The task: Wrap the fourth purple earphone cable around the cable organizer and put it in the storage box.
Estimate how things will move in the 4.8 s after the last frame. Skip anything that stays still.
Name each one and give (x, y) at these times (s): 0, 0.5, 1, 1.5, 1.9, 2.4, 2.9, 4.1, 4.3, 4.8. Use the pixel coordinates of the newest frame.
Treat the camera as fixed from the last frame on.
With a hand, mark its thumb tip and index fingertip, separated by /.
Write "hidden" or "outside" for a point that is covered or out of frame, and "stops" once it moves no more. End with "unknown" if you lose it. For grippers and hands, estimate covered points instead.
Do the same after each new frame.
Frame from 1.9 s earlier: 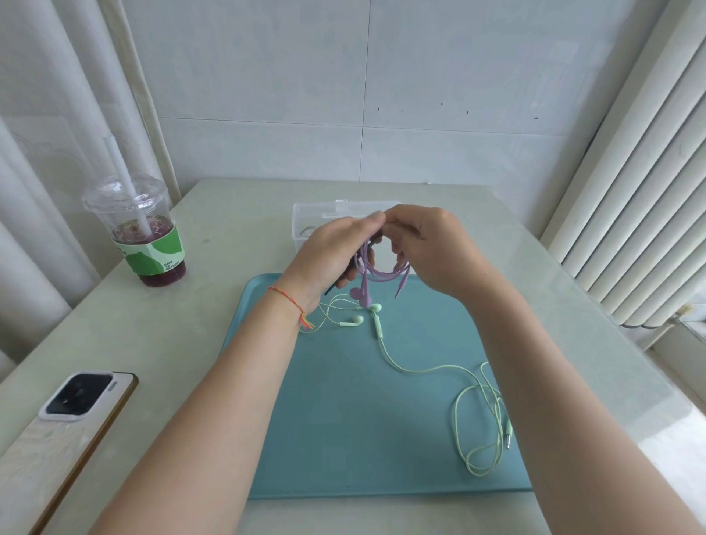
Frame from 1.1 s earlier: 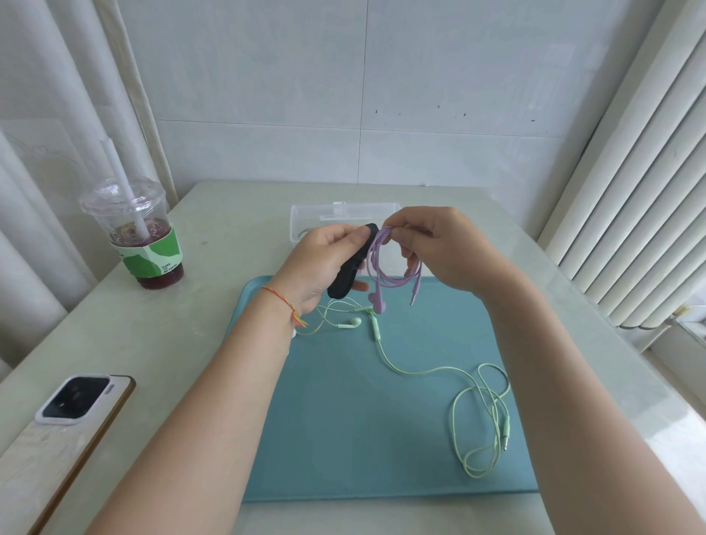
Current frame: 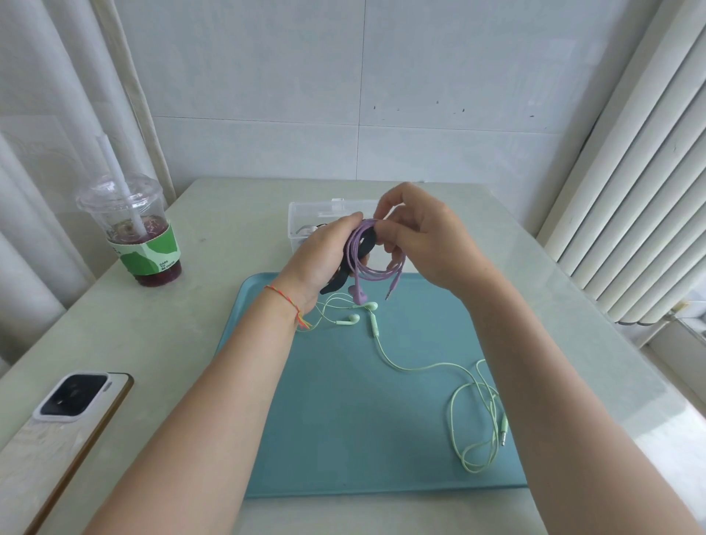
purple earphones: (371, 260) (388, 288) (388, 284) (377, 288) (348, 260) (348, 256) (338, 262) (342, 251) (347, 249) (344, 242)
black cable organizer: (350, 260) (356, 263) (363, 265) (357, 242) (337, 244) (339, 235) (330, 240) (348, 214) stops
left hand: (362, 214)/(373, 248) (380, 225)/(368, 267) (399, 227)/(383, 246) (393, 232)/(388, 238) (331, 201)/(354, 226) (327, 199)/(351, 221) (306, 200)/(325, 219) (309, 198)/(346, 205) (310, 195)/(345, 193) (302, 194)/(338, 188)
right hand: (383, 225)/(378, 217) (382, 249)/(388, 255) (387, 239)/(392, 246) (371, 241)/(373, 247) (356, 249)/(358, 247) (361, 240)/(360, 235) (357, 258)/(347, 254) (356, 251)/(365, 244) (362, 250)/(365, 241) (366, 226)/(373, 234)

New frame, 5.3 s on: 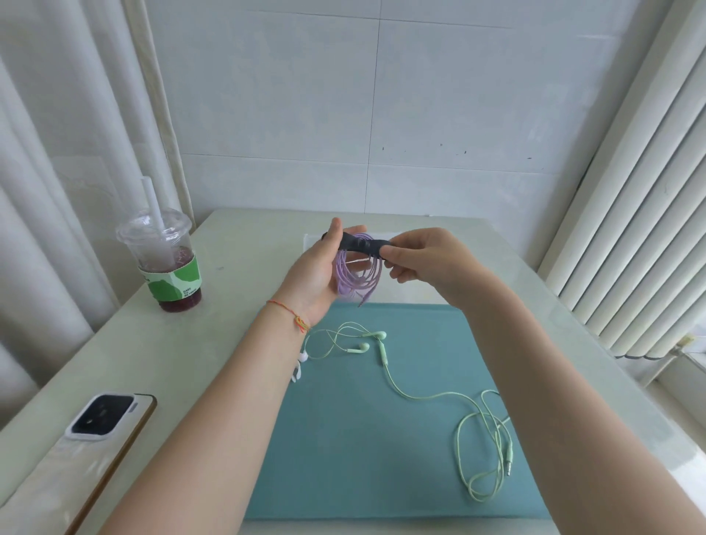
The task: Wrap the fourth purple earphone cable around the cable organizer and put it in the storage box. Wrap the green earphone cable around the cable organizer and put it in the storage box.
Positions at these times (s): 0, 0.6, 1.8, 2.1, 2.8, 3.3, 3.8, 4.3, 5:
purple earphones: (357, 271) (359, 247) (379, 282) (379, 282) (379, 282) (379, 282) hidden hidden hidden
black cable organizer: (362, 245) (363, 227) (381, 275) (381, 275) (381, 275) (381, 275) hidden hidden hidden
green earphones: (428, 397) (428, 397) (428, 397) (428, 397) (437, 374) (438, 335) (439, 354) (449, 342) (435, 354)
left hand: (339, 221)/(366, 235) (301, 255)/(310, 245) (303, 256)/(313, 247) (302, 255)/(312, 245) (367, 320)/(390, 313) (365, 295)/(366, 304) (385, 267)/(389, 283) (337, 275)/(352, 278) (381, 261)/(389, 282)
right hand: (384, 252)/(381, 254) (381, 229)/(381, 234) (403, 259)/(409, 255) (407, 240)/(404, 235) (389, 340)/(405, 346) (483, 233)/(480, 233) (408, 258)/(405, 259) (506, 235)/(503, 231) (408, 259)/(402, 258)

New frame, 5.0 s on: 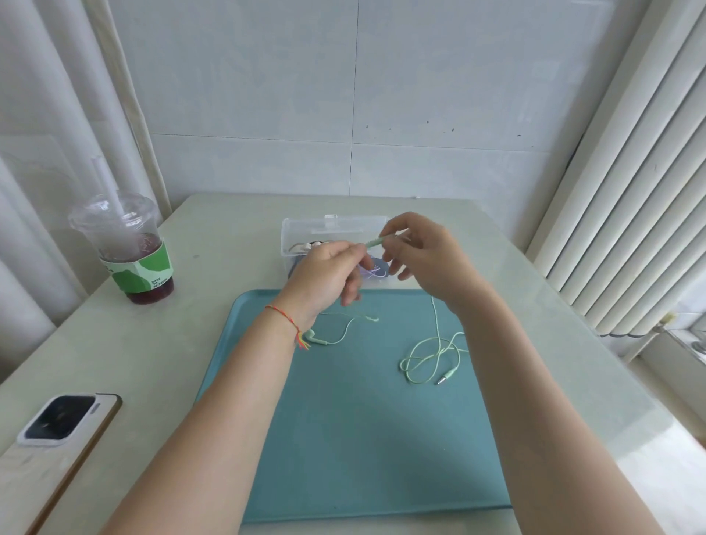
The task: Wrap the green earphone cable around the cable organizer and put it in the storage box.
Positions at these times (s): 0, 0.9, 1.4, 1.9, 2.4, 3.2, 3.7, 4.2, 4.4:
green earphones: (419, 342) (425, 339) (426, 344) (425, 352) (325, 257) (435, 366) (347, 267) (341, 260) (330, 261)
left hand: (361, 245)/(370, 267) (350, 246)/(345, 273) (359, 235)/(381, 256) (366, 237)/(385, 253) (299, 206)/(324, 197) (364, 242)/(382, 285) (336, 214)/(369, 209) (319, 209)/(347, 197) (311, 211)/(338, 199)
right hand: (390, 242)/(384, 241) (383, 243)/(378, 254) (367, 243)/(365, 251) (400, 228)/(397, 235) (334, 288)/(333, 302) (358, 253)/(372, 258) (363, 267)/(361, 285) (351, 270)/(350, 287) (345, 282)/(331, 288)

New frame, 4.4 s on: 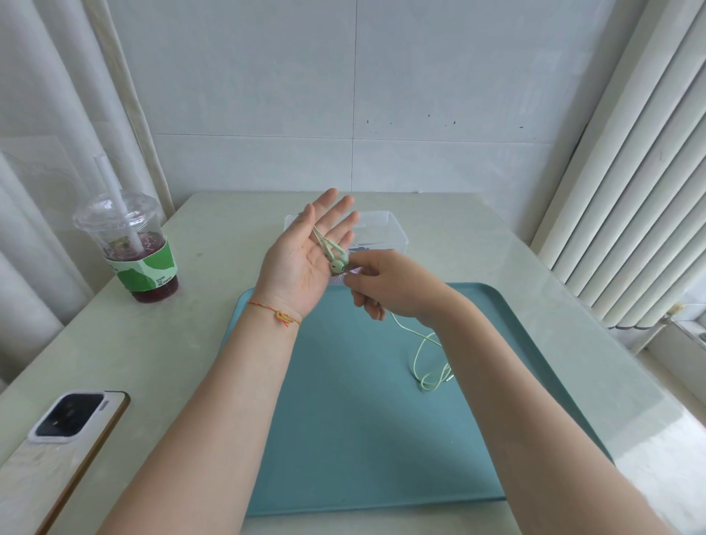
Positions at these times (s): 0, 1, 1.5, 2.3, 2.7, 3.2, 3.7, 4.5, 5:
green earphones: (333, 256) (425, 355) (402, 340) (417, 347) (344, 262) (317, 260) (372, 312) (336, 260) (426, 311)
left hand: (313, 205)/(340, 193) (321, 230)/(342, 224) (355, 239)/(332, 271) (360, 238)/(366, 267) (309, 201)/(337, 190) (285, 202)/(312, 189) (356, 243)/(368, 267) (312, 201)/(344, 194) (344, 258)/(352, 283)
right hand: (349, 276)/(335, 282) (361, 285)/(356, 303) (370, 249)/(346, 221) (366, 247)/(356, 256) (347, 277)/(340, 295) (334, 298)/(327, 316) (356, 252)/(372, 271) (356, 305)/(348, 319) (393, 282)/(393, 289)

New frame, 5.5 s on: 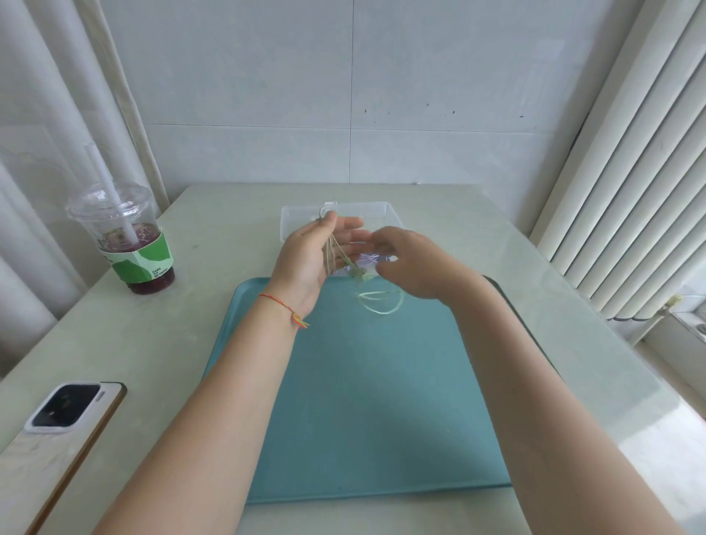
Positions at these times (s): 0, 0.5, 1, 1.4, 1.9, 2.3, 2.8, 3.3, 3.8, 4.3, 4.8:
green earphones: (353, 270) (334, 270) (344, 282) (321, 252) (341, 294) (350, 295) (311, 273) (354, 277) (342, 264) (340, 256) (333, 265)
left hand: (332, 215)/(360, 227) (330, 210)/(357, 226) (312, 192)/(329, 193) (296, 192)/(328, 184) (360, 237)/(373, 271) (344, 214)/(341, 237) (288, 230)/(302, 226) (377, 251)/(371, 258) (366, 245)/(355, 259) (349, 228)/(351, 247) (355, 213)/(363, 245)
right hand: (385, 262)/(368, 242) (360, 247)/(351, 247) (353, 258)/(347, 270) (334, 280)/(330, 301) (358, 244)/(371, 258) (364, 243)/(365, 253) (412, 260)/(412, 271) (377, 270)/(366, 271) (378, 258)/(376, 253) (359, 255)/(357, 265) (379, 227)/(368, 239)

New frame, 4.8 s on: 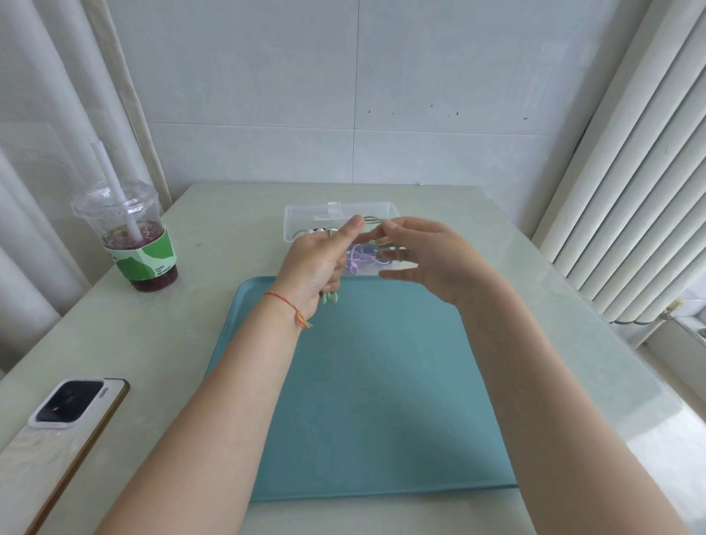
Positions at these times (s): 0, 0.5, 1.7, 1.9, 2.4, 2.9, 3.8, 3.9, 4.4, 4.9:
green earphones: (336, 265) (325, 280) (343, 262) (328, 249) (348, 282) (358, 289) (327, 261) (330, 265) (358, 282) (349, 271)
left hand: (359, 213)/(367, 245) (282, 243)/(291, 253) (320, 205)/(343, 198) (298, 205)/(322, 194) (352, 229)/(373, 248) (356, 212)/(362, 229) (315, 211)/(346, 217) (325, 217)/(354, 226) (377, 228)/(384, 269) (348, 220)/(344, 242)
right hand: (382, 227)/(372, 239) (398, 248)/(430, 278) (356, 270)/(352, 291) (346, 286)/(335, 298) (363, 250)/(373, 267) (369, 240)/(371, 256) (353, 275)/(351, 290) (354, 270)/(356, 285) (383, 218)/(383, 236) (362, 255)/(355, 265)

